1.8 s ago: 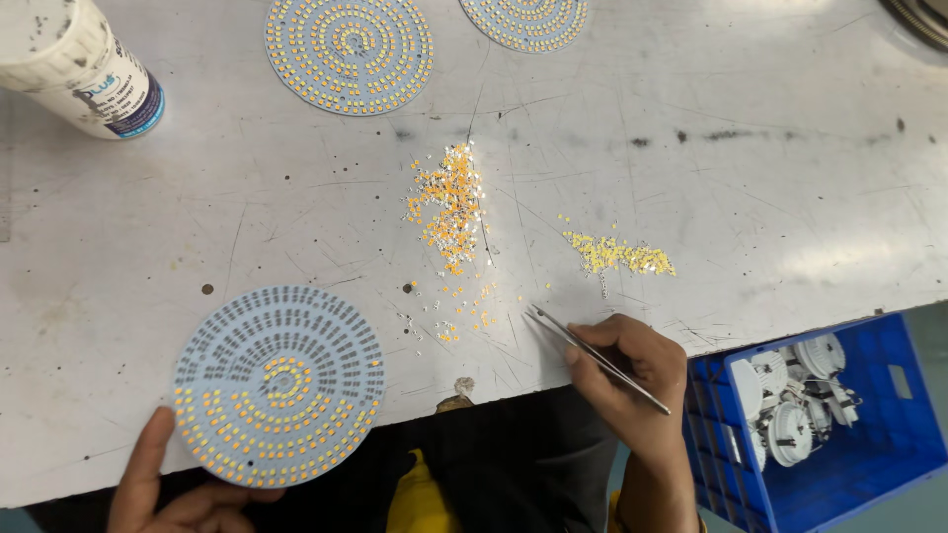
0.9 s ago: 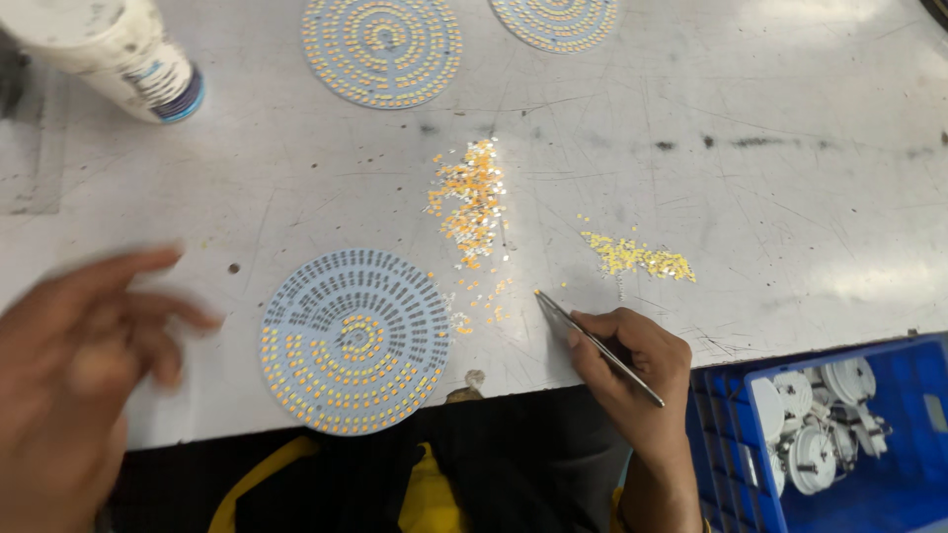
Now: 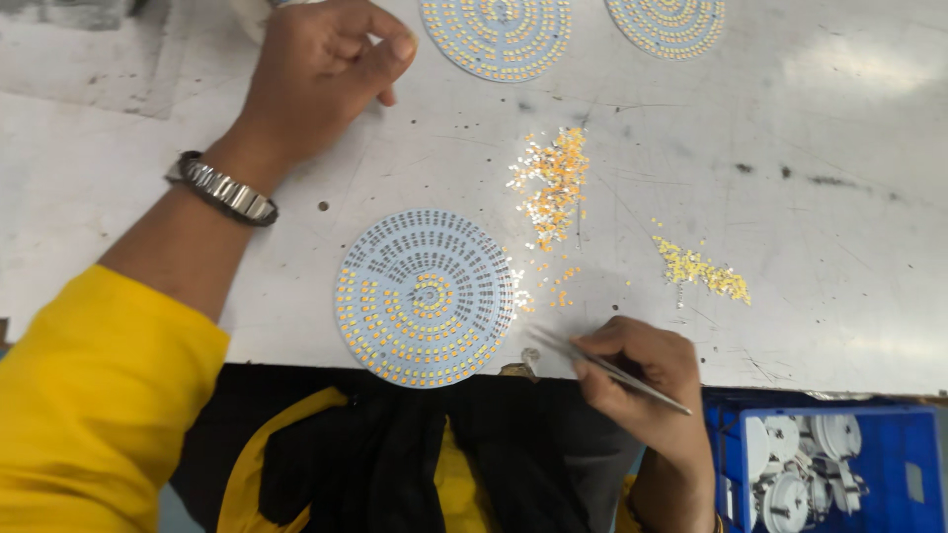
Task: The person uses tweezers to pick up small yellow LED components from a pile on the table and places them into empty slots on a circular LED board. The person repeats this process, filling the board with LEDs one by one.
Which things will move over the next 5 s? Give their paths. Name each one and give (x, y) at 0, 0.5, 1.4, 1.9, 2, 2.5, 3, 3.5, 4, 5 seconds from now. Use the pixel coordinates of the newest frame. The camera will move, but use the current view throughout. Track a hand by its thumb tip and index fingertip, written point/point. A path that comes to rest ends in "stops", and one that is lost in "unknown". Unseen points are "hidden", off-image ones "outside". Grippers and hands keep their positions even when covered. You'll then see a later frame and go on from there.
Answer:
metal tweezers: (610, 370) (619, 353) (618, 364) (611, 358) (604, 350) (606, 354) (619, 353) (609, 352) (608, 352) (600, 345)
small yellow LED chip: hidden hidden (533, 324) (522, 327) (513, 325) hidden hidden hidden hidden hidden
small yellow LED chip: hidden hidden hidden hidden hidden hidden (526, 312) (526, 312) (526, 312) (510, 322)
left hand: (413, 43)/(411, 49) (422, 64)/(407, 70) (432, 68)/(411, 72) (435, 65)/(413, 70) (436, 63)/(412, 69) (441, 73)/(425, 71) (435, 77)/(415, 82) (434, 70)/(412, 78) (431, 70)/(411, 77) (435, 76)/(413, 86)
right hand: (579, 360)/(583, 345) (588, 343)/(598, 328) (585, 359)/(591, 342) (580, 357)/(581, 339) (575, 353)/(574, 335) (574, 354)/(578, 338) (588, 350)/(595, 335) (582, 347)/(585, 333) (582, 345)/(586, 334) (573, 346)/(571, 334)

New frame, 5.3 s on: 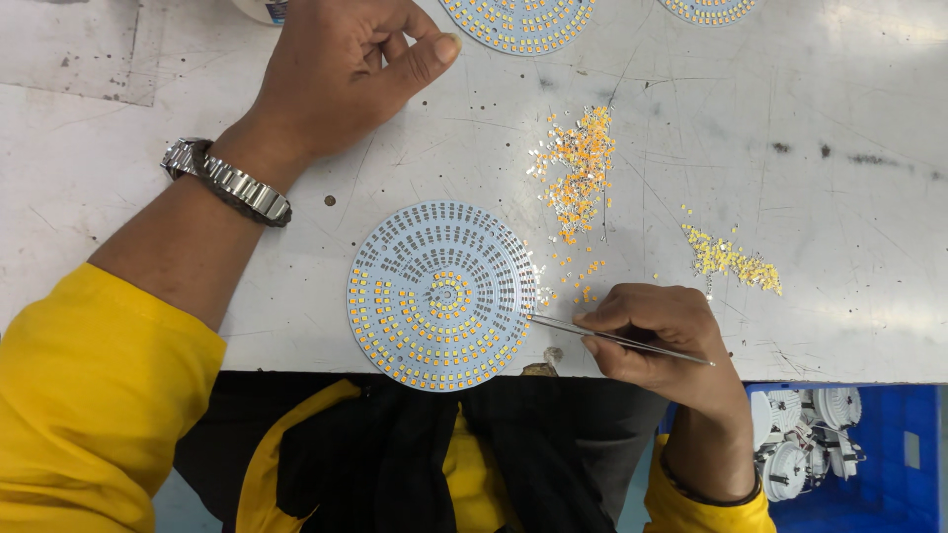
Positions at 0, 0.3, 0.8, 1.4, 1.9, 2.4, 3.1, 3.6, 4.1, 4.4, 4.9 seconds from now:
metal tweezers: (619, 341) (659, 332) (629, 341) (640, 346) (627, 339) (631, 327) (627, 333) (625, 333) (632, 367) (657, 379) (649, 386)
small yellow LED chip: hidden hidden hidden (546, 308) (531, 309) (532, 305) (531, 308) (529, 311) (534, 322) (569, 325) (563, 327)
left hand: (447, 55)/(421, 61) (450, 54)/(422, 64) (468, 98)/(447, 84) (488, 138)/(464, 106) (494, 146)/(477, 106) (510, 187)/(511, 151) (513, 196)/(516, 157) (510, 201)/(512, 160) (524, 213)/(524, 171) (521, 219)/(522, 177) (506, 222)/(512, 177)
right hand: (592, 341)/(592, 327) (623, 329)/(627, 317) (599, 339)/(609, 320) (607, 342)/(607, 326) (597, 341)/(597, 322) (608, 335)/(604, 314) (597, 338)/(599, 318) (596, 341)/(595, 318) (595, 357)/(602, 341) (619, 363)/(626, 351) (613, 369)/(624, 358)

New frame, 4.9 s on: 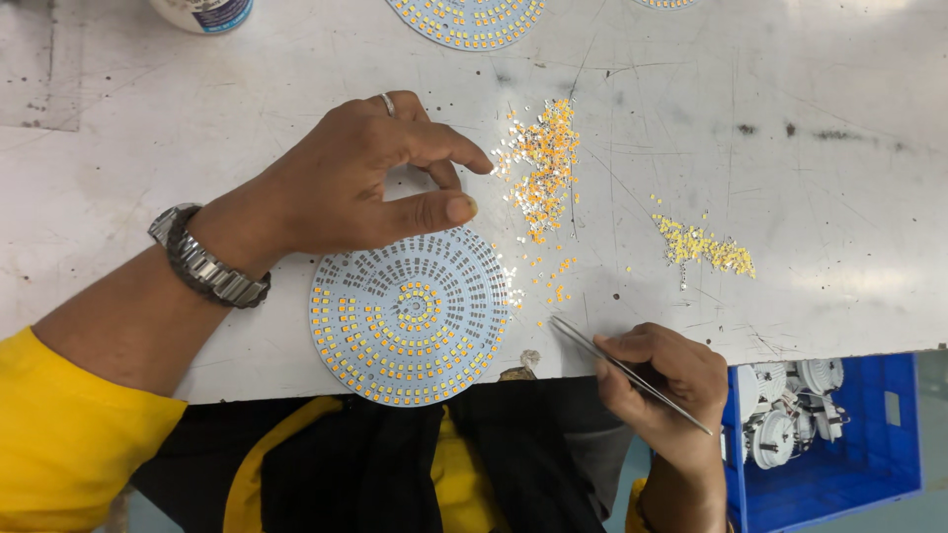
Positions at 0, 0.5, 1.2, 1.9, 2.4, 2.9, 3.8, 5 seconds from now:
metal tweezers: (631, 375) (617, 379) (608, 360) (611, 328) (609, 331) (616, 352) (605, 344) (620, 333)
small yellow LED chip: (545, 321) (545, 321) (513, 329) (513, 310) hidden hidden hidden hidden
left hand: (474, 223)/(479, 175) (469, 235)/(479, 176) (480, 231)/(481, 180) (493, 249)/(494, 194) (491, 246)/(491, 192) (473, 258)/(485, 200) (474, 276)/(490, 214) (498, 292)/(504, 233)
right hand: (596, 359)/(605, 348) (587, 363)/(601, 348) (575, 359)/(581, 340) (585, 335)/(582, 317) (585, 338)/(583, 317) (582, 345)/(592, 326) (575, 336)/(585, 316) (588, 339)/(589, 323)

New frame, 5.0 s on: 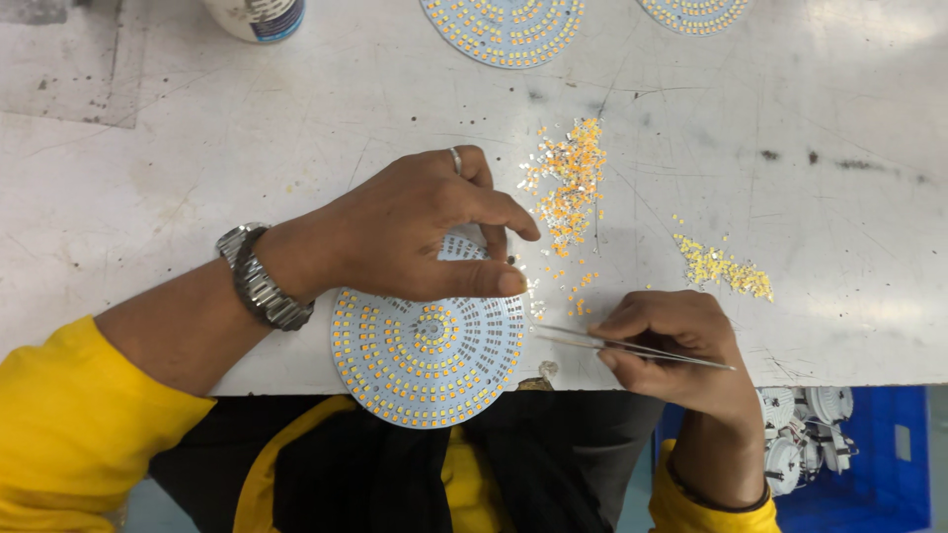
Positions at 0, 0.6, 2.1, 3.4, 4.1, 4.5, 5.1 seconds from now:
metal tweezers: (633, 348) (627, 346) (637, 398) (636, 370) (621, 328) (653, 330) (627, 347)
left hand: (518, 300)/(524, 243) (509, 305)/(522, 245) (502, 313)/(521, 250) (509, 314)/(524, 249) (519, 311)/(526, 249) (512, 317)/(526, 255) (502, 324)/(520, 257)
right hand: (600, 353)/(602, 337) (597, 348)/(602, 334) (607, 383)/(622, 371) (601, 367)/(608, 350) (594, 347)/(591, 332) (619, 322)/(625, 316) (593, 335)/(605, 321)

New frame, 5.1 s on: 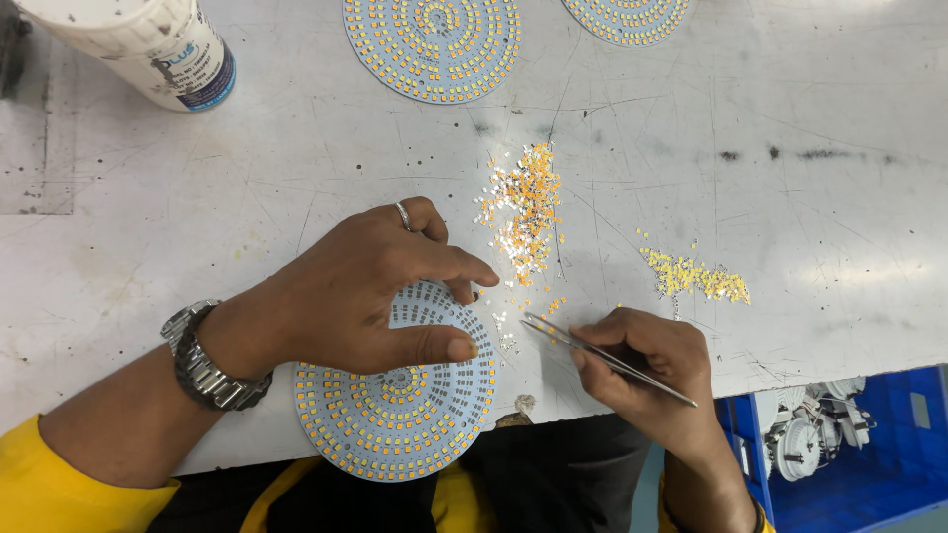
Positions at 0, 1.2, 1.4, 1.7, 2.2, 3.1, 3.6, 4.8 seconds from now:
metal tweezers: (610, 361) (602, 356) (615, 351) (576, 410) (566, 422) (620, 361) (602, 368) (633, 370)
small yellow LED chip: hidden hidden (530, 306) (484, 365) (476, 370) hidden hidden hidden
left hand: (470, 362)/(487, 286) (478, 361)/(492, 285) (488, 352)/(498, 284) (502, 339)/(502, 276) (510, 329)/(506, 271) (483, 352)/(493, 283) stops
right hand: (575, 353)/(586, 336) (572, 353)/(578, 330) (587, 344)/(590, 326) (543, 395)/(552, 386) (530, 405)/(543, 394) (592, 343)/(597, 335) (575, 354)/(581, 340) (598, 354)/(608, 345)

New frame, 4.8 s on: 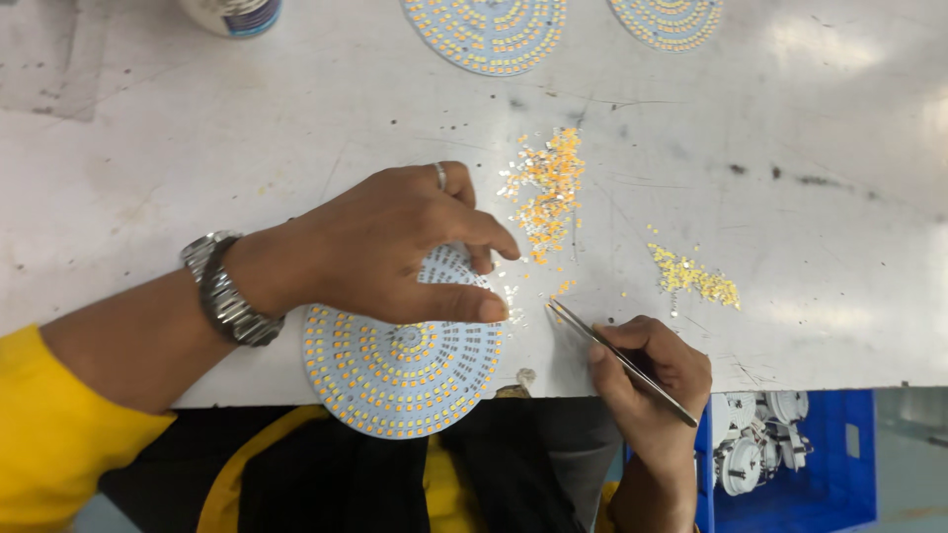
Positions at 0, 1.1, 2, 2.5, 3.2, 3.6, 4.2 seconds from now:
metal tweezers: (624, 363) (615, 370) (614, 337) (594, 332) (595, 369) (565, 358) (628, 341)
right hand: (592, 344)/(602, 337) (582, 355)/(590, 346) (581, 328)/(585, 320) (566, 322)/(576, 307) (556, 359)/(564, 344) (535, 365)/(533, 342) (587, 328)/(589, 316)

